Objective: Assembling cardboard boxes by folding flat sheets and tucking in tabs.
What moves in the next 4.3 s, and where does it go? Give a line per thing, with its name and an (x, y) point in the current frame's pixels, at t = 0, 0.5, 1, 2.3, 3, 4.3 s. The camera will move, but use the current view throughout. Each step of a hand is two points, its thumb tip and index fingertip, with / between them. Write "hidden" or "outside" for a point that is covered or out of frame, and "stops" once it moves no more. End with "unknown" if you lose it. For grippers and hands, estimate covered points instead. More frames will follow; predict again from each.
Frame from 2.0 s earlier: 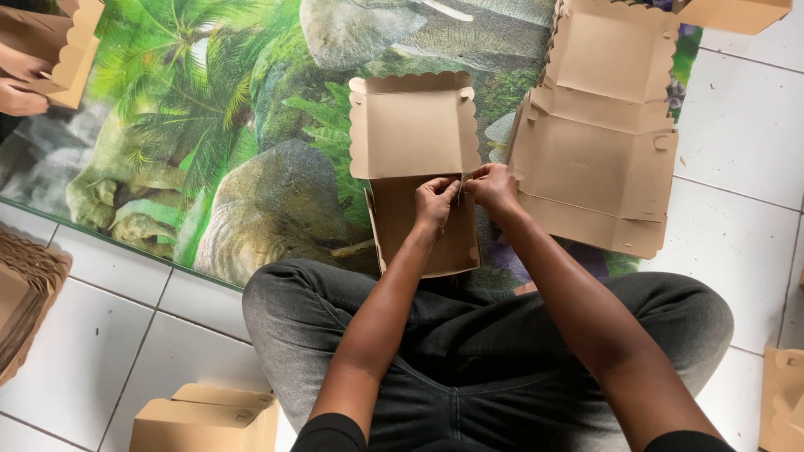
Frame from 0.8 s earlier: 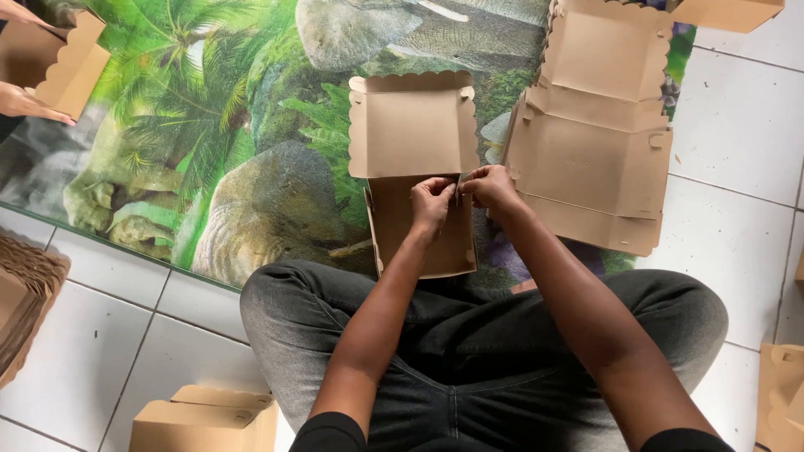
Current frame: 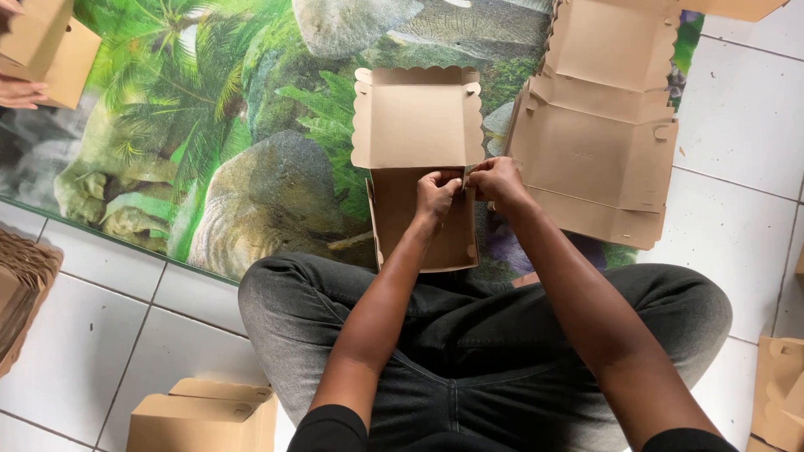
left hand: (464, 179)/(463, 174) (466, 181)/(467, 175) (464, 182)/(466, 179) (460, 189)/(463, 186) (375, 160)/(353, 157) (368, 197)/(365, 183)
right hand: (466, 180)/(468, 174) (474, 184)/(474, 176) (470, 184)/(474, 180) (461, 188)/(465, 187) (464, 185)/(472, 182) (382, 194)/(382, 186)

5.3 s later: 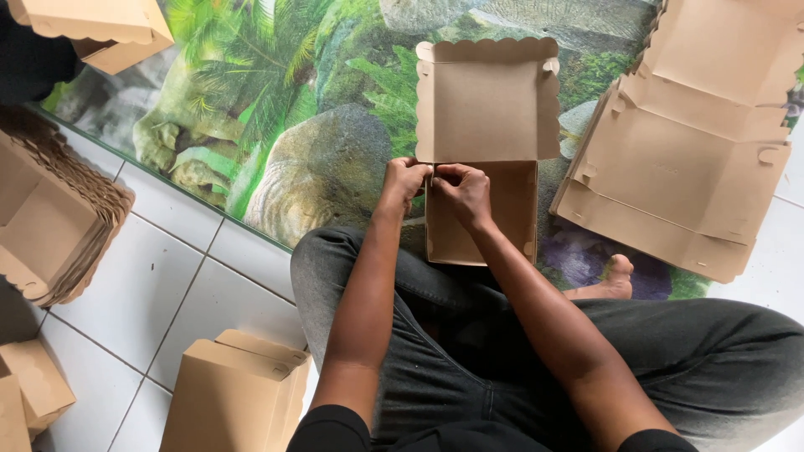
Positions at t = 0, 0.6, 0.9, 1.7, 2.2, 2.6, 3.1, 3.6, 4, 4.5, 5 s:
brown cardboard box with scalloped lid: (485, 157) (489, 160) (491, 162) (494, 158) (498, 157) (495, 162) (499, 165) (498, 162) (489, 158) (496, 163) (498, 165)
left hand: (434, 170)/(430, 164) (435, 171)/(434, 177) (442, 178)/(439, 184) (445, 116)/(419, 113) (441, 91)/(423, 72) (440, 97)/(442, 109) (442, 95)/(441, 93) (456, 97)/(441, 70) (593, 99)/(569, 82) (577, 100)/(574, 97) (573, 94)/(576, 100)
right hand: (433, 180)/(435, 168) (444, 178)/(452, 177) (451, 185)/(451, 178) (574, 147)/(587, 131) (583, 84)/(631, 49) (580, 99)/(603, 101) (581, 92)/(591, 86) (560, 105)/(592, 64) (588, 97)/(610, 73) (584, 91)/(609, 71) (580, 94)/(605, 69)

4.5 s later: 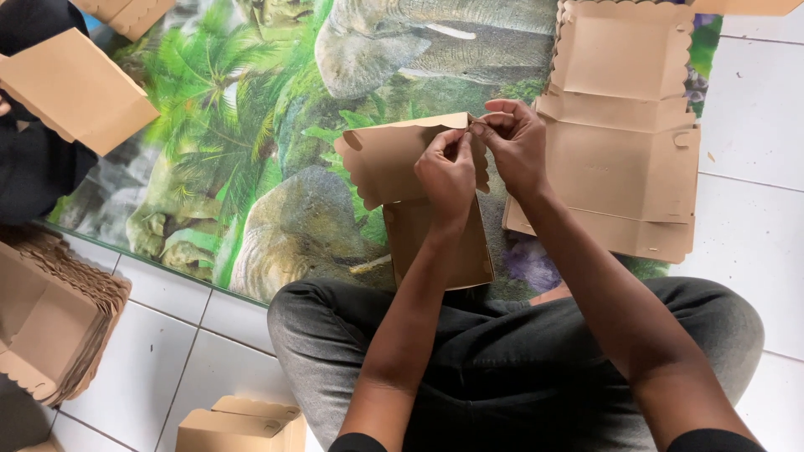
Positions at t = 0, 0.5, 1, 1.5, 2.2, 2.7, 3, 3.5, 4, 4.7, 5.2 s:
brown cardboard box with scalloped lid: (417, 198) (421, 200) (419, 198) (419, 199) (420, 199) (418, 197) (418, 199) (414, 201) (415, 202) (425, 208) (401, 212)
left hand: (468, 135)/(466, 133) (466, 130)/(471, 135) (468, 137)/(466, 136) (469, 140)/(468, 141) (465, 144)/(468, 137) (460, 142)/(461, 133) (457, 140)/(465, 140) (461, 138)/(461, 143) (461, 142)/(459, 146) (356, 201)/(335, 188) (336, 188)/(330, 173)
right hand: (473, 127)/(488, 107) (471, 130)/(486, 106) (470, 131)/(484, 117) (479, 132)/(483, 121) (476, 133)/(492, 114) (472, 139)/(472, 117) (468, 144)/(466, 122) (467, 137)/(464, 122) (462, 144)/(459, 125) (481, 138)/(476, 136) (381, 188)/(388, 183)

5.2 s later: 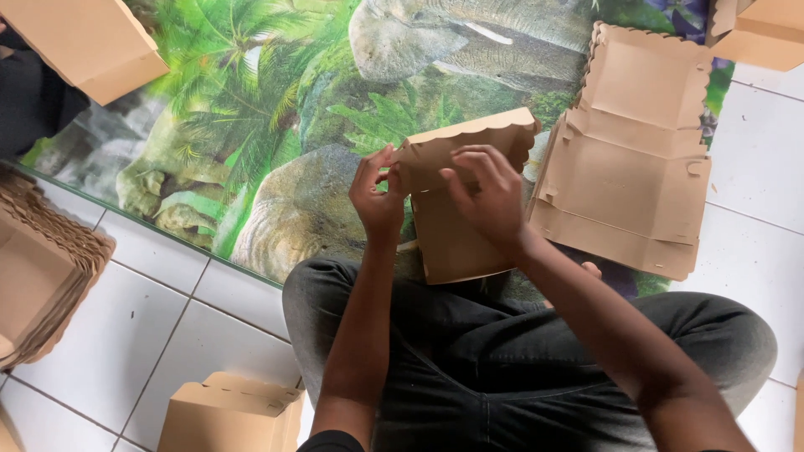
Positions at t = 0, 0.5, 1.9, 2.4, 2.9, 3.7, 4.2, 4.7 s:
left hand: (397, 162)/(391, 146) (397, 154)/(388, 137) (400, 154)/(395, 148) (403, 159)/(394, 149) (410, 162)/(395, 150) (398, 163)/(397, 169) (403, 158)/(401, 166) (401, 193)/(406, 197)
right hand: (446, 167)/(456, 163) (420, 153)/(426, 146) (408, 162)/(416, 156) (406, 161)/(406, 154) (408, 165)/(402, 158) (434, 172)/(435, 163) (526, 144)/(526, 126) (510, 170)/(511, 174)

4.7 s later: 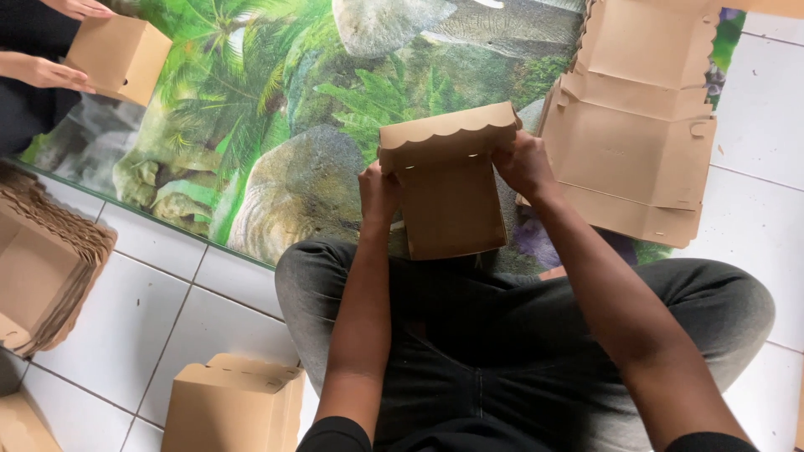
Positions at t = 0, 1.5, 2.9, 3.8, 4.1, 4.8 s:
left hand: (388, 172)/(394, 176) (382, 141)/(402, 147) (415, 204)/(403, 215) (411, 172)/(400, 152) (411, 161)/(417, 132) (419, 143)/(418, 145)
right hand: (498, 142)/(500, 147) (490, 158)/(497, 147) (491, 208)/(505, 200) (499, 183)/(505, 151) (492, 164)/(481, 126) (477, 138)/(480, 135)

